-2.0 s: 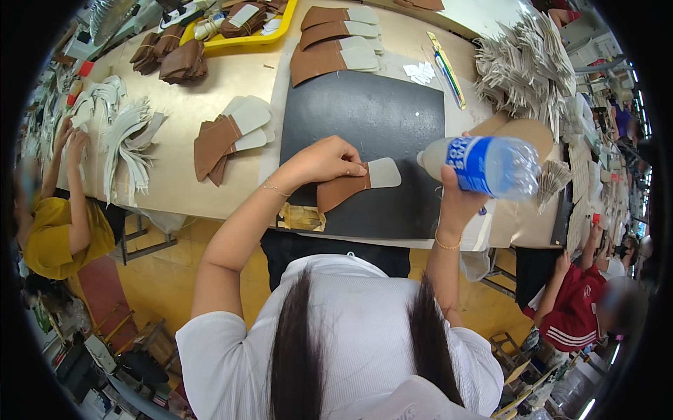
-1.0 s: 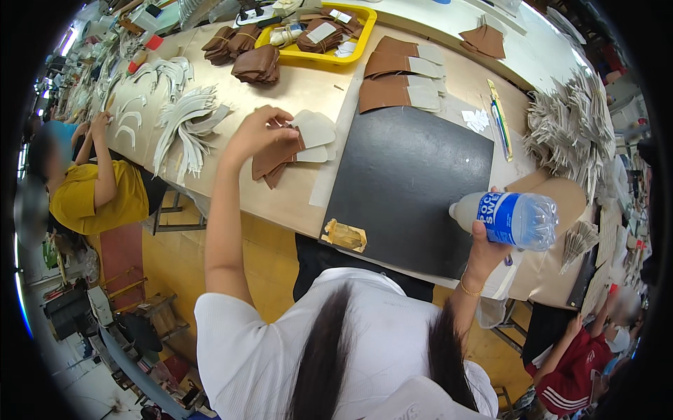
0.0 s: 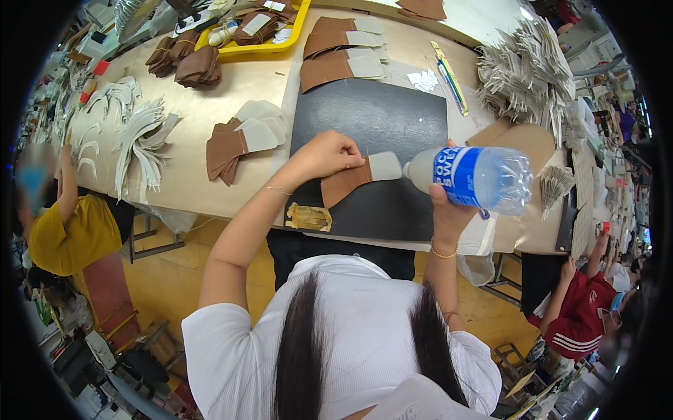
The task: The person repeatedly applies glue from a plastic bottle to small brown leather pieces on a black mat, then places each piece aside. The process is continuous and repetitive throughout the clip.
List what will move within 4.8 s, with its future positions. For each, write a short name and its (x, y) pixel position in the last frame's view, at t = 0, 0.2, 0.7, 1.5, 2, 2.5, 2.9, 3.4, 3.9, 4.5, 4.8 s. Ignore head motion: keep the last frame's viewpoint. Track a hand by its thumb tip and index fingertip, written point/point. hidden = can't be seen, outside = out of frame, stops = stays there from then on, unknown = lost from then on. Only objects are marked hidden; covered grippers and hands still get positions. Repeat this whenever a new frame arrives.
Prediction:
plastic glue bottle with blue label: (469, 176) (432, 170) (403, 158) (478, 157) (481, 166) (458, 165) (463, 173) (468, 169) (467, 149) (458, 129) (424, 137)
brown leather piece with grey tab: (360, 175) (361, 177) (351, 184) (362, 153) (339, 51) (339, 51) (339, 51) (339, 51) hidden hidden hidden
brown leather piece with grey tab: (242, 141) (242, 141) (242, 141) (242, 141) (244, 139) (246, 138) (242, 136) (366, 175) (374, 175) (370, 174) (367, 177)
left hand: (360, 160)/(353, 159) (364, 163)/(355, 164) (365, 165)/(355, 166) (366, 138)/(363, 134) (307, 43)/(298, 34) (243, 142)/(237, 122) (240, 145)/(235, 139) (366, 163)/(363, 153) (376, 163)/(375, 157) (367, 161)/(369, 156) (370, 163)/(371, 157)
right hand: (426, 182)/(467, 149) (383, 187)/(417, 150) (378, 173)/(403, 149) (436, 156)/(470, 136) (443, 167)/(482, 145) (419, 172)/(457, 141) (424, 182)/(461, 150) (422, 178)/(454, 151) (429, 157)/(450, 142) (423, 141)/(438, 131) (391, 152)/(416, 128)

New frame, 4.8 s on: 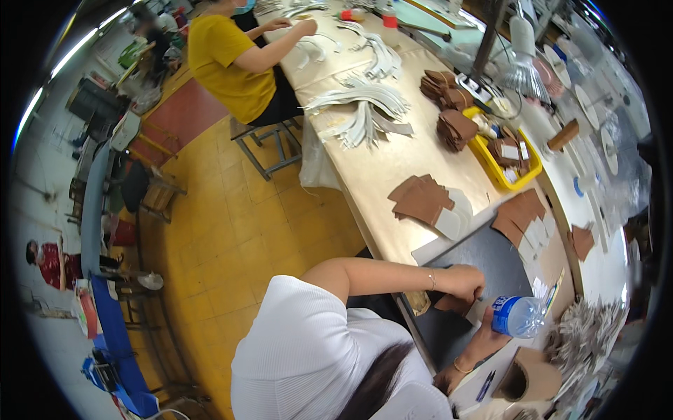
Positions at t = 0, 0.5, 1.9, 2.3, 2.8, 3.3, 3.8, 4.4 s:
plastic glue bottle with blue label: (514, 316) (504, 309) (522, 357) (534, 361) (561, 361) (531, 349) (494, 332) (516, 337)
brown leather piece with grey tab: (461, 307) (450, 302) (512, 232) stops
brown leather piece with grey tab: hidden (428, 212) (428, 212) (430, 211) (452, 249) (455, 297) (447, 306) (461, 308)
brown leather piece with grey tab: hidden hidden hidden hidden (453, 269) (489, 265) stops
left hand: (468, 300)/(472, 297) (464, 297)/(467, 286) (451, 202)/(449, 190) (426, 208)/(427, 201) (463, 238)/(460, 237) (458, 290)/(455, 288) (466, 301)/(460, 296) (464, 300)/(459, 297)
right hand: (493, 308)/(514, 307) (482, 302)/(499, 304) (505, 340)/(532, 348) (525, 354)/(550, 356) (559, 372)/(574, 353) (521, 352)/(540, 339) (465, 321)/(496, 316) (492, 320)/(505, 324)

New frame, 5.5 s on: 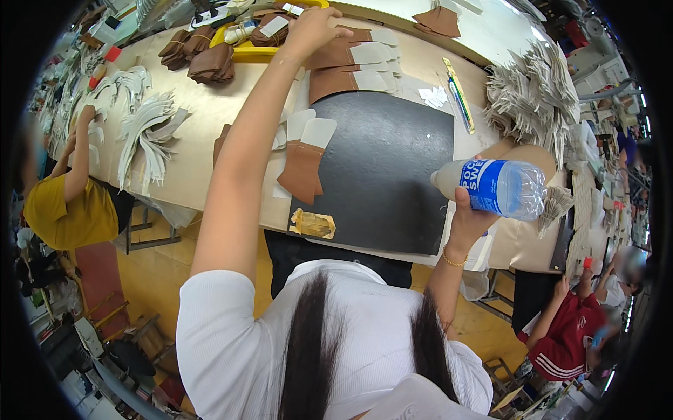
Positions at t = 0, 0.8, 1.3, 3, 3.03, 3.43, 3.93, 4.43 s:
plastic glue bottle with blue label: (490, 186) (486, 194) (455, 188) (487, 197) (485, 196) (494, 199) (408, 196) (438, 180)
brown leather piece with grey tab: (307, 160) (374, 204) (373, 202) (352, 68) stops
brown leather piece with grey tab: (294, 134) (294, 134) (294, 134) (294, 134) (312, 158) (369, 187) (355, 204) (366, 196)
left hand: (351, 34)/(337, 24) (376, 197)/(359, 193) (370, 197)/(357, 196) (308, 132)/(282, 137) (302, 152)/(276, 157) (363, 173)/(360, 170) (365, 188)/(352, 186) (367, 188)/(354, 186)
right hand: (456, 183)/(495, 164) (453, 197)/(488, 171) (409, 198)/(431, 179) (453, 198)/(491, 177) (450, 197)/(489, 175) (456, 198)/(501, 172) (376, 205)/(401, 181) (398, 188)/(417, 174)

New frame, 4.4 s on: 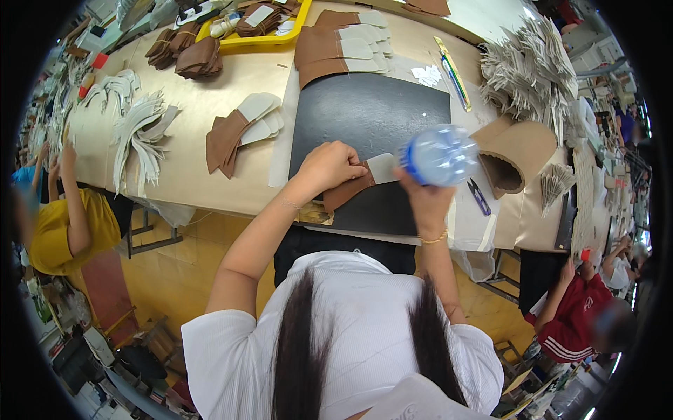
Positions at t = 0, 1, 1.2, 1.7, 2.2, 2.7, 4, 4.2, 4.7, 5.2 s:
plastic glue bottle with blue label: (435, 157) (477, 161) (487, 167) (467, 161) (472, 171) (474, 171) (441, 154) (473, 157) (481, 168) (516, 365)
brown leather piece with grey tab: (362, 180) (337, 25) (335, 24) (335, 24) (335, 24) (335, 24) hidden hidden hidden hidden
brown leather piece with grey tab: (242, 120) hidden hidden (240, 121) (236, 118) (359, 181) (361, 184) (359, 178) (334, 61) (334, 61)
left hand: (363, 171)/(349, 170) (342, 16)/(333, 5) (311, 15)/(302, 0) (247, 131)/(234, 114) (234, 125)/(227, 118) (359, 171)/(349, 171) (359, 174)/(349, 174) (360, 167)/(356, 164) (290, 42)/(279, 36) (243, 126)/(234, 114)
right hand: (394, 168)/(413, 153) (434, 164)/(475, 141) (449, 169)/(490, 145) (424, 173)/(468, 136) (430, 180)/(471, 146) (433, 180)/(472, 146) (396, 169)/(421, 146) (431, 159)/(466, 136) (446, 169)/(484, 146) unknown

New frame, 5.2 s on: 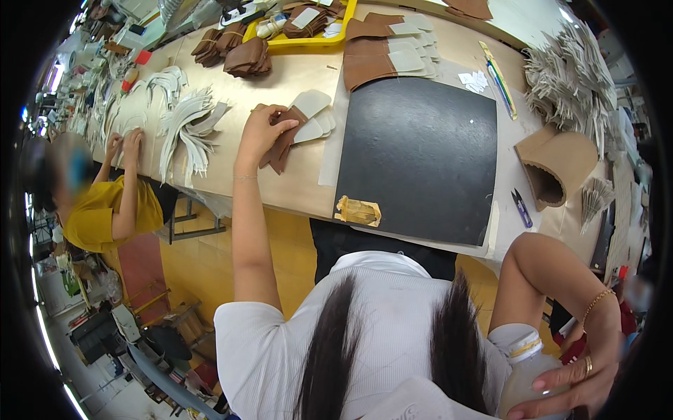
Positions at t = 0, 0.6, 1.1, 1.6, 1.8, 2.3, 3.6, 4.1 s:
plastic glue bottle with blue label: (534, 383) (528, 389) (576, 288) (455, 176) (501, 165) (455, 158) (510, 172) (499, 167)
brown leather piece with grey tab: (294, 115) (297, 114) (404, 169) (399, 186) (411, 179) (395, 189) hidden hidden
brown leather piece with grey tab: hidden hidden hidden (286, 117) (286, 117) (286, 117) (286, 122) (302, 111)
left hand: (295, 123)/(285, 110) (295, 118)/(287, 110) (401, 158)/(397, 157) (410, 168)/(398, 169) (412, 169)/(399, 170) (408, 171)/(399, 168) (286, 126)/(276, 126) (280, 109)/(278, 107)

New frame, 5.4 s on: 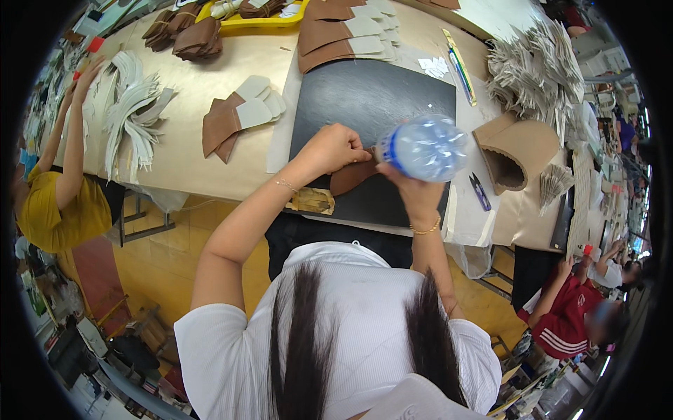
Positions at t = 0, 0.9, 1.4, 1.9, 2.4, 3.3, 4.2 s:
plastic glue bottle with blue label: (419, 150) (490, 157) (481, 155) (492, 162) (446, 162) (414, 132) (503, 159)
brown leather piece with grey tab: (355, 174) (358, 63) (347, 50) stops
brown leather piece with grey tab: (236, 121) (236, 121) (236, 120) (321, 143) (369, 165) (356, 172) (342, 14)
left hand: (368, 156)/(353, 157) (356, 52)/(352, 46) (239, 116)/(233, 104) (321, 124)/(318, 120) (372, 154)/(367, 143) (371, 155)/(362, 143) outside
right hand: (381, 161)/(408, 144) (455, 157)/(492, 138) (447, 158)/(479, 135) (461, 163)/(496, 139) (395, 177)/(431, 140) (372, 149)/(401, 129) (477, 161)/(509, 138)

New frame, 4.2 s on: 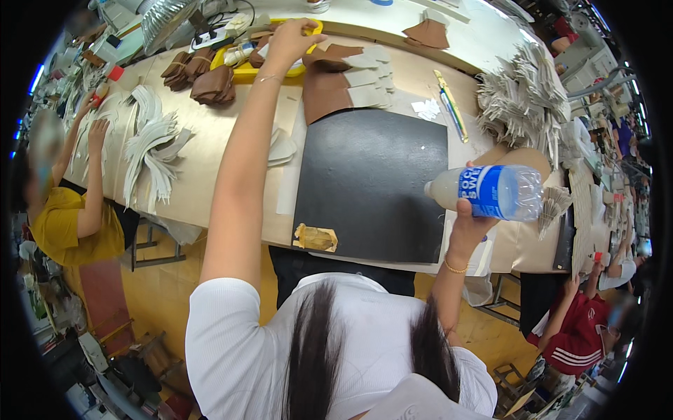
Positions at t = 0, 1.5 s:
plastic glue bottle with blue label: (487, 191) (460, 190)
left hand: (324, 38)/(313, 29) (373, 197)/(362, 198)
right hand: (461, 196)/(494, 171) (418, 203)/(453, 167)

